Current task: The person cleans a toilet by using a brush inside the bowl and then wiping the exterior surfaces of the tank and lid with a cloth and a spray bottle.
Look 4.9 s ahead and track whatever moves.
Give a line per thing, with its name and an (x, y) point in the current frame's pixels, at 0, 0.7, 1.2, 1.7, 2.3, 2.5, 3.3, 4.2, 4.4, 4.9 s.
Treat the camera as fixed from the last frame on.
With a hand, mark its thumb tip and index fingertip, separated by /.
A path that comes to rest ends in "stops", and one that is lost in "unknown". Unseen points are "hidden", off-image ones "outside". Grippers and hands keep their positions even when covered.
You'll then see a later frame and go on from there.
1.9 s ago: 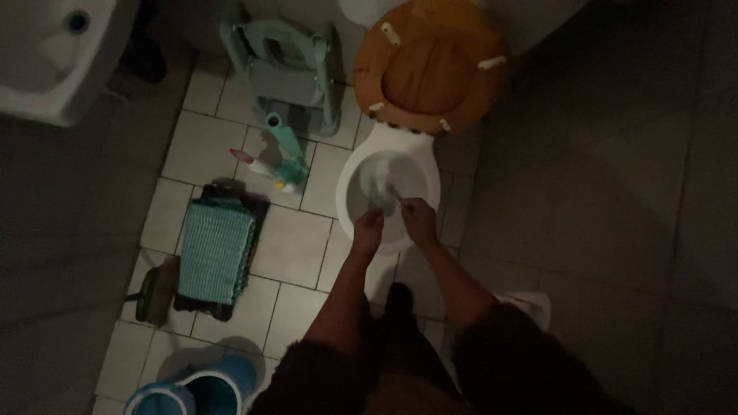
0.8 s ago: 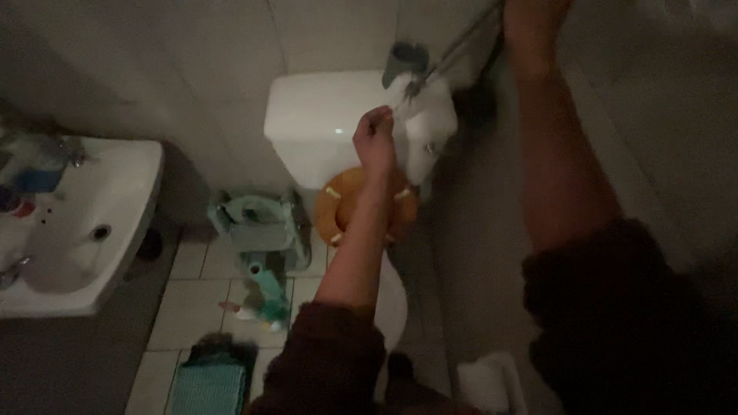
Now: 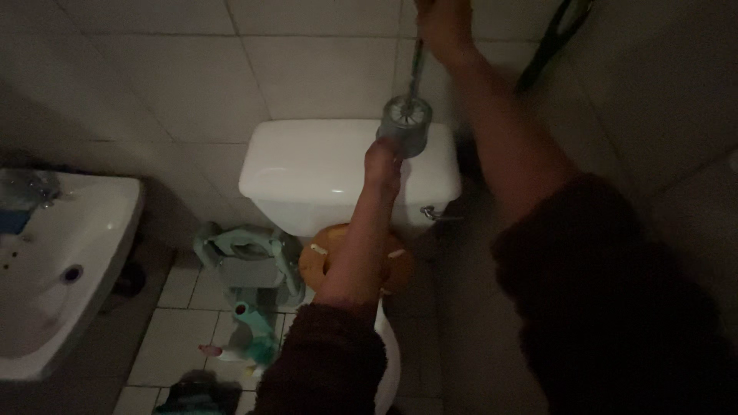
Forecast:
toilet brush: (415, 74) (419, 63) (437, 163) (453, 311) (426, 368) (417, 371) (417, 360) hidden hidden hidden
grey toilet brush holder: (405, 129) (401, 121) (417, 210) (434, 340) (412, 392) (402, 395) (400, 375) (410, 382) stops
left hand: (391, 141)/(392, 136) (393, 147)/(394, 138) (400, 230)/(405, 214) (404, 337)/(412, 331) (400, 396)/(405, 390) (391, 396)/(397, 392) (394, 382)/(398, 378) (353, 326)/(365, 309) (339, 289)/(348, 277) (314, 260)/(325, 250)
right hand: (417, 4)/(421, 7) (388, 116)/(438, 83) (399, 213)/(454, 176) (418, 339)/(445, 325) (400, 387)/(433, 380) (390, 391)/(416, 381) (399, 370)/(407, 358) (377, 280)/(379, 267) (360, 238)/(369, 224) (335, 232)/(338, 224)

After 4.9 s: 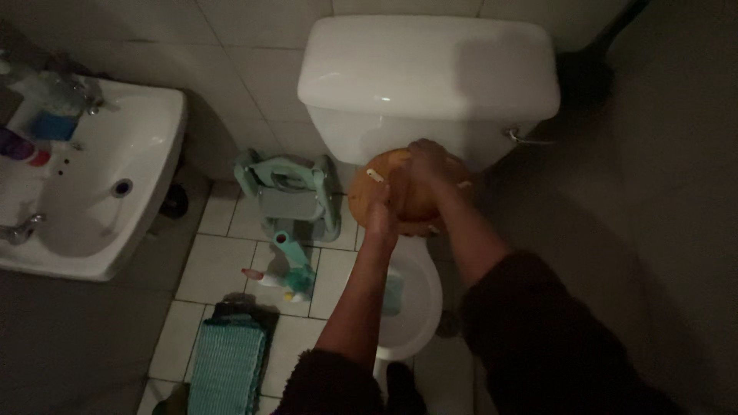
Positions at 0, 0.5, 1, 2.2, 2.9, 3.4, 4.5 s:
wooden toilet seat and lid: (409, 191) (399, 230) (393, 273) (399, 286) stops
roll of green cleaning cloths: (291, 250) (291, 250) (291, 250) (291, 250) (291, 250) (291, 250) (257, 242)
left hand: (385, 184)/(393, 178) (378, 237)/(395, 233) (368, 320)/(377, 315) (326, 290)/(332, 285) (183, 200)/(193, 185) (205, 228)/(213, 219) (247, 247)/(237, 236)
right hand: (408, 158)/(411, 151) (399, 251)/(398, 232) (370, 327)/(373, 327) (345, 276)/(347, 270) (222, 162)/(220, 157) (245, 198)/(247, 194) (250, 228)/(249, 228)

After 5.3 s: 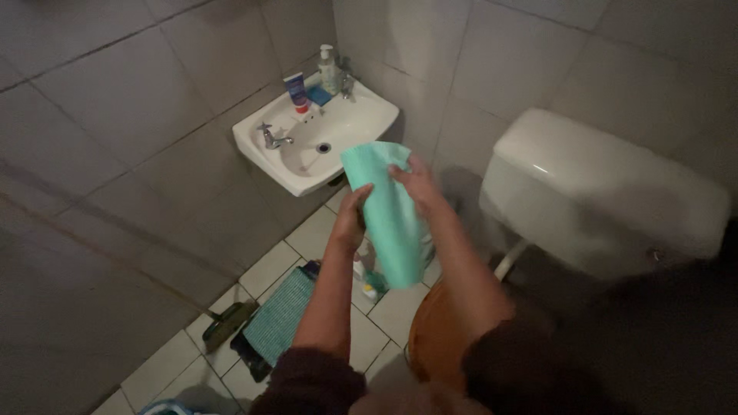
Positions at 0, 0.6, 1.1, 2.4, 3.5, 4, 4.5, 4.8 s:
roll of green cleaning cloths: (385, 216) (383, 237) (374, 245) (372, 259) (394, 273) (397, 267) (371, 223) (379, 218)
green cleaning cloth sheet: hidden (415, 231) (423, 246) (423, 239) (430, 262) (432, 253) (434, 246) (432, 274)
left hand: (368, 185)/(377, 178) (374, 206)/(380, 201) (374, 199)/(377, 200) (378, 215)/(372, 206) (390, 218)/(394, 214) (390, 226)/(390, 207) (363, 188)/(362, 160) (375, 177)/(370, 157)
right hand: (389, 166)/(392, 159) (426, 168)/(440, 175) (420, 172)/(442, 155) (458, 182)/(459, 186) (409, 187)/(417, 203) (410, 185)/(412, 203) (453, 188)/(455, 200) (404, 243)/(404, 235)

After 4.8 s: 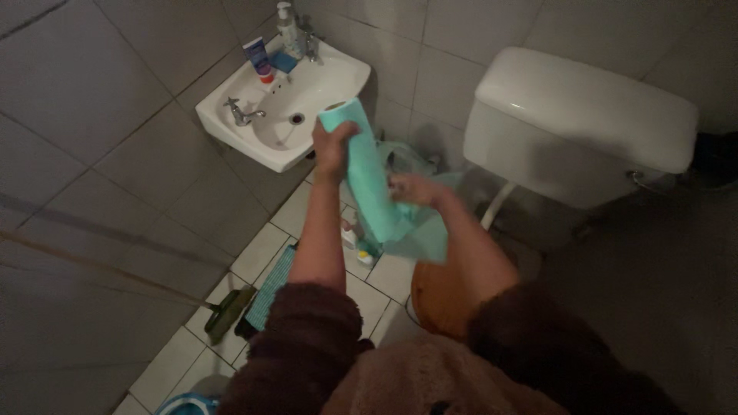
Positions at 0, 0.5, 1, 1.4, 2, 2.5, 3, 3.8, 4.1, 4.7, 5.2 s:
roll of green cleaning cloths: (362, 172) (356, 172) (343, 179) (344, 167) (359, 185) (367, 204) (363, 220) stops
green cleaning cloth sheet: (420, 224) (404, 224) (409, 204) (375, 194) (391, 216) (381, 227) (371, 234) (371, 223) (380, 178) (454, 107) (496, 130)
white spray bottle with pink nozzle: (349, 234) (349, 234) (349, 234) (349, 234) (349, 234) (349, 234) (346, 236) (336, 228) (352, 194) (408, 156) (447, 177)
left hand: (352, 129)/(345, 109) (338, 133)/(338, 112) (325, 132)/(319, 119) (353, 156)/(336, 135) (365, 187)/(358, 173) (364, 211)/(360, 196) (358, 237)/(335, 232) (343, 223)/(338, 221) (364, 185)/(353, 166) (421, 131)/(414, 123) (455, 147)/(437, 140)
right hand: (389, 196)/(388, 189) (414, 203)/(412, 197) (414, 177)/(418, 164) (373, 171)/(375, 150) (371, 196)/(372, 168) (369, 209)/(369, 190) (363, 220)/(364, 204) (369, 214)/(376, 199) (387, 156)/(395, 156) (454, 139)/(467, 117) (544, 150)/(535, 152)

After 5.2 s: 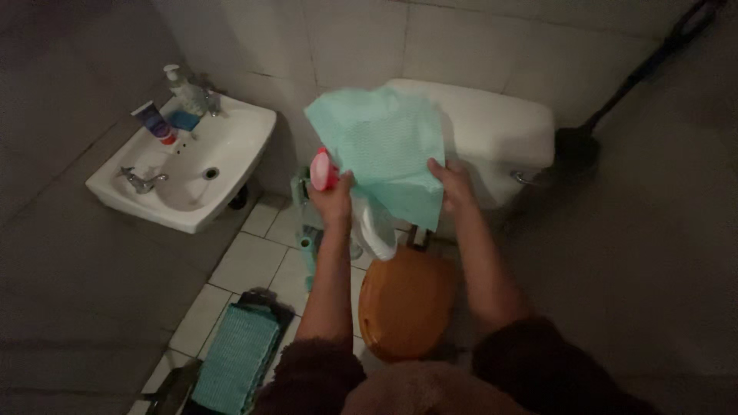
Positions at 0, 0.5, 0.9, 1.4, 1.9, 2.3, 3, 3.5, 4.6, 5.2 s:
green cleaning cloth sheet: (384, 150) (416, 164) (417, 166) (458, 165) (524, 149) (553, 130) (501, 126) (535, 132) (552, 140) (427, 102)
white spray bottle with pink nozzle: (348, 202) (364, 184) (367, 179) (409, 183) (456, 160) (448, 155) (428, 149) (429, 143) (447, 147) (396, 138)
left hand: (349, 173)/(333, 170) (370, 162)/(359, 153) (374, 149)/(367, 150) (426, 165)/(419, 158) (470, 146)/(462, 142) (458, 139)/(448, 137) (435, 135)/(424, 126) (429, 132)/(419, 122) (448, 135)/(436, 123) (398, 128)/(389, 120)
right hand: (430, 159)/(427, 161) (435, 129)/(443, 105) (421, 150)/(425, 142) (472, 160)/(481, 157) (541, 151)/(555, 157) (526, 117)/(540, 120) (477, 110)/(485, 107) (515, 117)/(531, 105) (541, 120)/(555, 118) (401, 90)/(416, 76)

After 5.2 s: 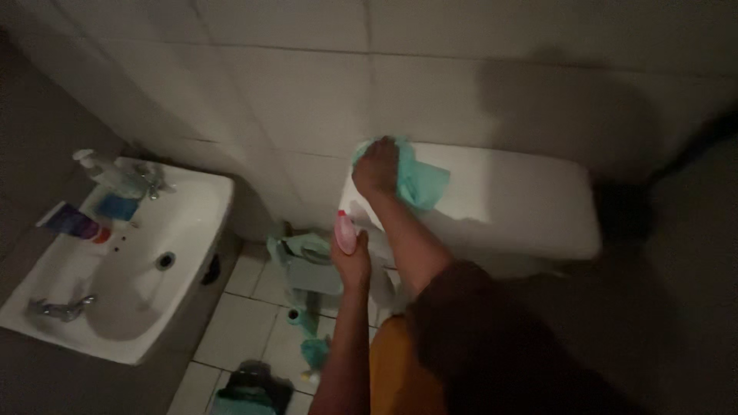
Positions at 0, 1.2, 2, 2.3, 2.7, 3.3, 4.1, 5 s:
green cleaning cloth sheet: (404, 173) (526, 231) (525, 191) (576, 195) (513, 230) (357, 178) (393, 241) (382, 199)
white spray bottle with pink nozzle: (360, 255) (402, 282) (427, 284) (435, 284) (425, 292) (320, 276) (310, 296) (353, 277)
left hand: (364, 232)/(351, 219) (407, 262)/(390, 243) (437, 262)/(423, 241) (443, 264)/(431, 242) (431, 270)/(419, 250) (323, 252)/(317, 241) (316, 275)/(306, 261) (357, 251)/(347, 240)
right hand: (367, 161)/(385, 139) (478, 241)/(485, 206) (494, 198)/(504, 173) (562, 195)/(581, 183) (487, 231)/(509, 207) (324, 182)/(337, 156) (379, 256)/(374, 241) (359, 208)/(351, 195)

